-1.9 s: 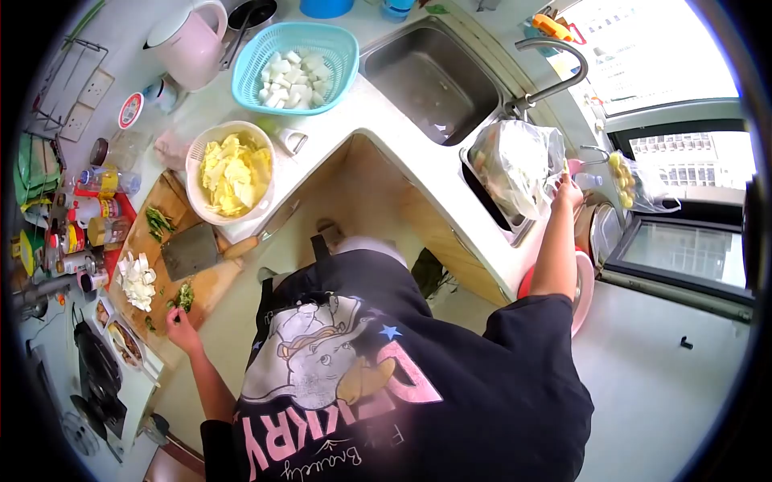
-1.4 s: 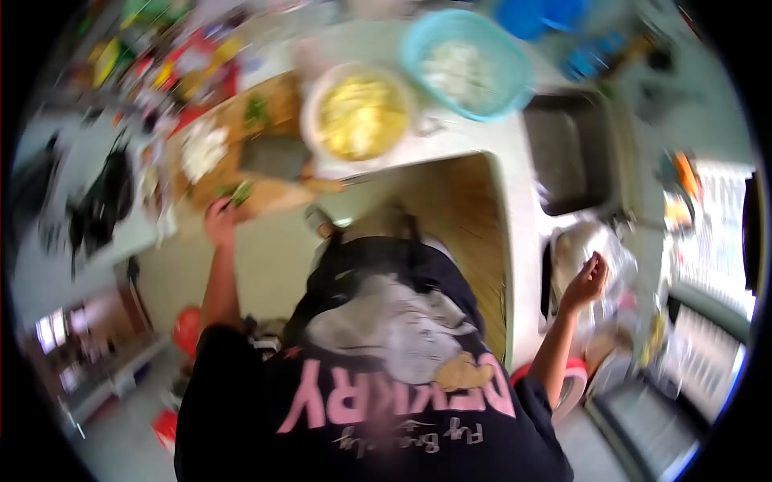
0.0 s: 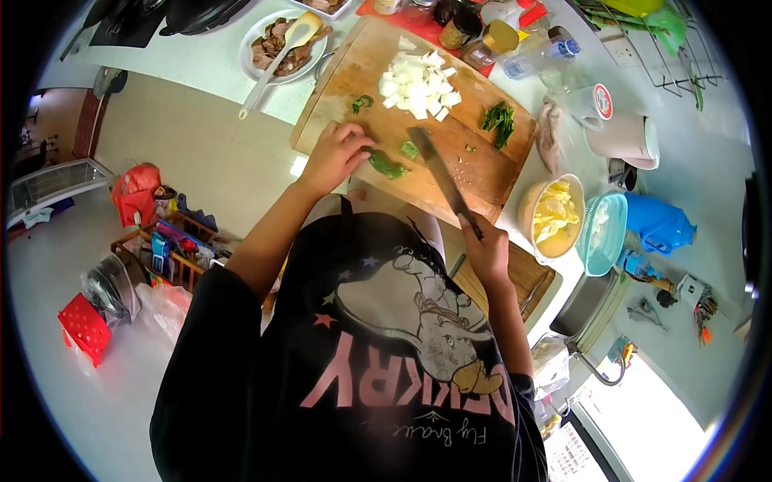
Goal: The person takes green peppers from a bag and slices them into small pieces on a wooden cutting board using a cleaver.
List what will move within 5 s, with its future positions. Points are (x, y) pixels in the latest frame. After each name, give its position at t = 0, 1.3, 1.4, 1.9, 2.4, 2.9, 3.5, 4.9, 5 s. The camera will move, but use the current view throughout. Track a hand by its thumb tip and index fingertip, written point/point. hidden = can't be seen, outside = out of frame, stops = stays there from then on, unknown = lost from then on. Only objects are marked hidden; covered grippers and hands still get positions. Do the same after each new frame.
steel cleaver with wooden handle: (439, 172) (407, 166) (409, 166) (401, 160) (387, 145) (396, 158) (387, 156) (375, 147) (371, 144)
green pepper: (385, 164) (372, 139) (372, 140) (371, 148) (367, 146) (363, 140) (359, 143) (350, 143) (347, 141)
left hand: (365, 152)/(368, 144) (351, 151)/(344, 154) (351, 153)/(343, 158) (357, 158)/(349, 165) (351, 156)/(344, 158) (347, 151)/(342, 154) (349, 153)/(345, 161) (342, 151)/(343, 161) (339, 149)/(341, 160)
right hand: (465, 224)/(467, 215) (421, 189)/(422, 180) (423, 190)/(425, 181) (432, 196)/(435, 196) (420, 182)/(423, 184) (419, 191)/(423, 192) (413, 190)/(421, 193) (402, 175)/(414, 182) (398, 171)/(411, 178)

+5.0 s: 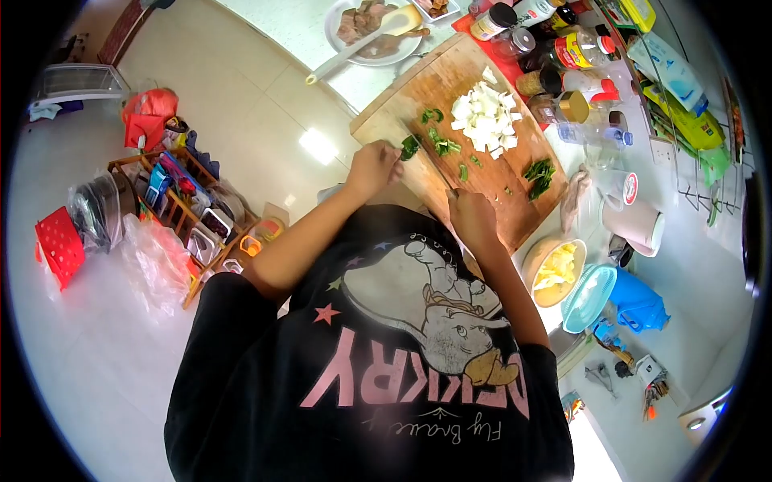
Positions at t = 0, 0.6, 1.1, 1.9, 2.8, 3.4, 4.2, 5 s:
steel cleaver with wooden handle: (428, 157) (434, 150) (433, 172) (443, 138) (419, 143) (423, 150) (425, 136) (418, 155)
right hand: (449, 193)/(455, 202) (454, 195)/(459, 198) (451, 207)/(455, 215) (444, 181)/(455, 194) (433, 189)/(439, 195) (440, 196)/(443, 199) (437, 182)/(445, 193) (431, 199)/(435, 202)

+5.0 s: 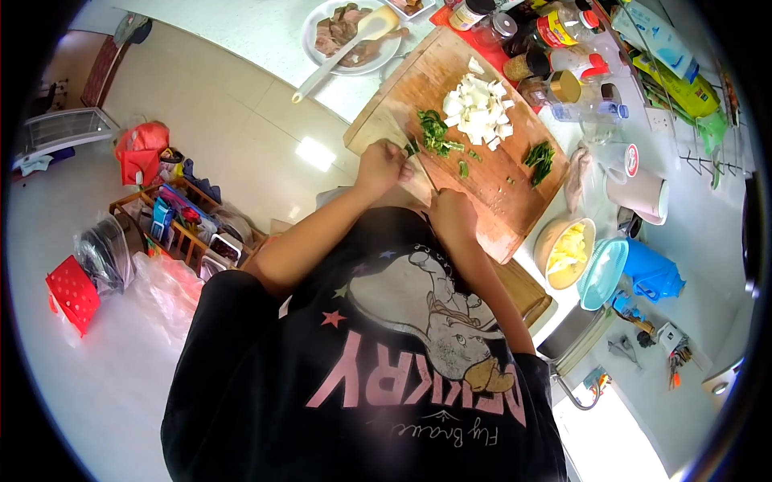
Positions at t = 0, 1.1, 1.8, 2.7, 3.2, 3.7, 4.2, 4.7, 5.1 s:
steel cleaver with wooden handle: (415, 158) (415, 157) (423, 153) (418, 137) (418, 153) (403, 128) (502, 201) (451, 181) (520, 216)
green pepper: (411, 147) (409, 153) (406, 148) (406, 147) (430, 135) (431, 134) (447, 143) (429, 142) (432, 144)
left hand: (403, 151)/(398, 155) (398, 155)/(396, 159) (399, 152)/(397, 152) (394, 148)/(394, 150) (395, 146)/(395, 150) (394, 146)/(395, 147) (439, 129)/(440, 119) (401, 147)/(403, 117) (407, 158)/(416, 115)
right hand: (434, 200)/(438, 202) (434, 204)/(440, 208) (435, 202)/(441, 211) (432, 187)/(440, 194) (433, 200)/(441, 206) (419, 176)/(426, 179) (494, 238)/(489, 249) (461, 227)/(461, 230) (505, 249)/(501, 259)

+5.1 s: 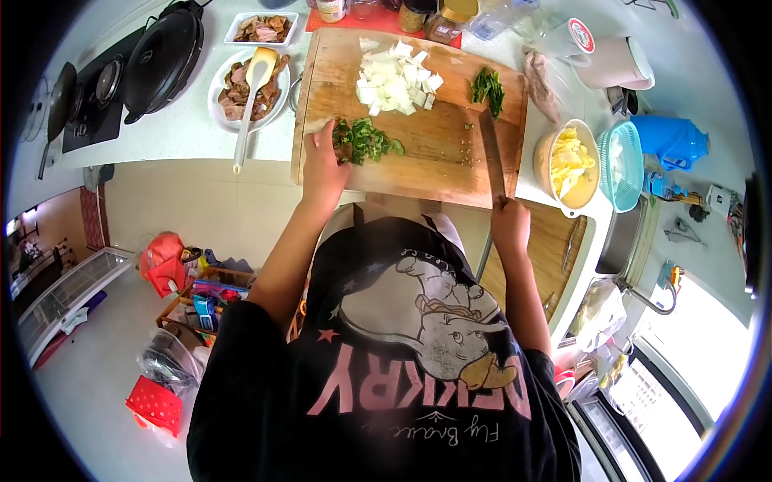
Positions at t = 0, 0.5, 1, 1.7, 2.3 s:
steel cleaver with wooden handle: (492, 157) (435, 174) (402, 162) (377, 126) (419, 121)
green pepper: (363, 140) (368, 139) (365, 141) (344, 137) (351, 139)
left hand: (349, 166)/(333, 124) (356, 160)/(347, 126) (356, 165)/(348, 119) (333, 148)/(316, 124) (336, 132)/(333, 125)
right hand: (493, 197)/(497, 209) (460, 208)/(463, 211) (427, 200)/(432, 206) (397, 169)/(408, 173) (441, 168)/(450, 165)

